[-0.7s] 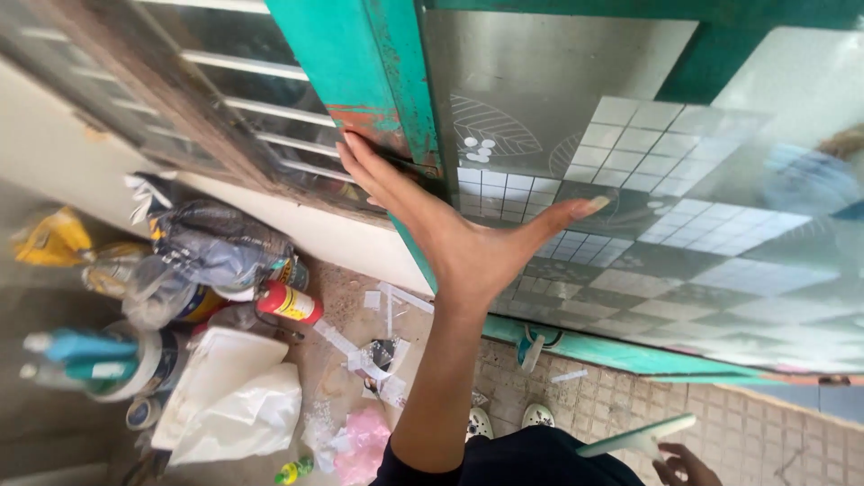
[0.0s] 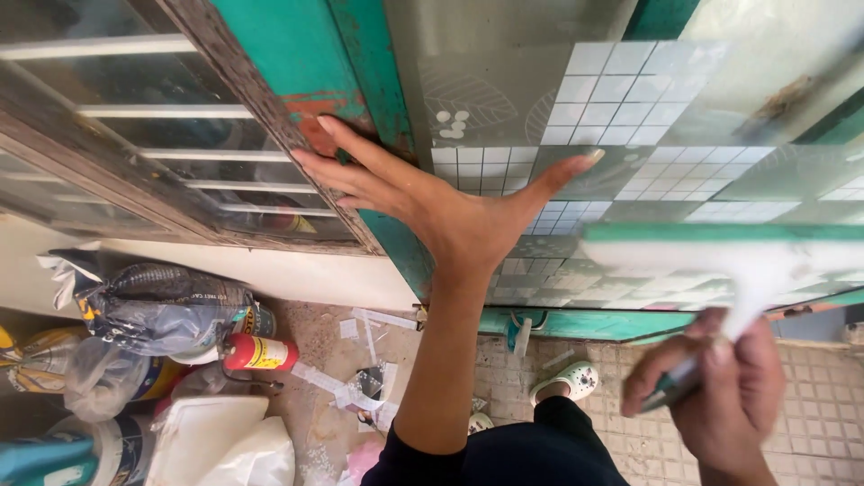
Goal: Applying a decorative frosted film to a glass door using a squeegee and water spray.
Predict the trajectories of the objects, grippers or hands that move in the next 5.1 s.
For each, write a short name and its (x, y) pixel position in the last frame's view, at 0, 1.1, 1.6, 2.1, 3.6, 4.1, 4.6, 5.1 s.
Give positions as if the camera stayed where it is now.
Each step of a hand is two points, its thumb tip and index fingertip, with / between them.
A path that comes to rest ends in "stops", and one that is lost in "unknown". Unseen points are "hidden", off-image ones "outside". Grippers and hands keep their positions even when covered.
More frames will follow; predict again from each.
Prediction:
white squeegee with green blade: (760, 274) (624, 161) (617, 162) (612, 158) (696, 28) (618, 159) (617, 121) (596, 157)
left hand: (574, 162)/(321, 127) (565, 129)/(328, 101) (554, 125)/(323, 98) (554, 127)/(321, 99) (571, 125)/(320, 103) (556, 124)/(323, 96) (563, 127)/(319, 103) (529, 146)/(319, 101)
right hand: (716, 348)/(695, 342) (609, 243)/(583, 242) (605, 227)/(577, 242) (598, 216)/(566, 245) (679, 104)/(612, 172) (602, 210)/(574, 247) (604, 173)/(568, 224) (586, 207)/(556, 247)

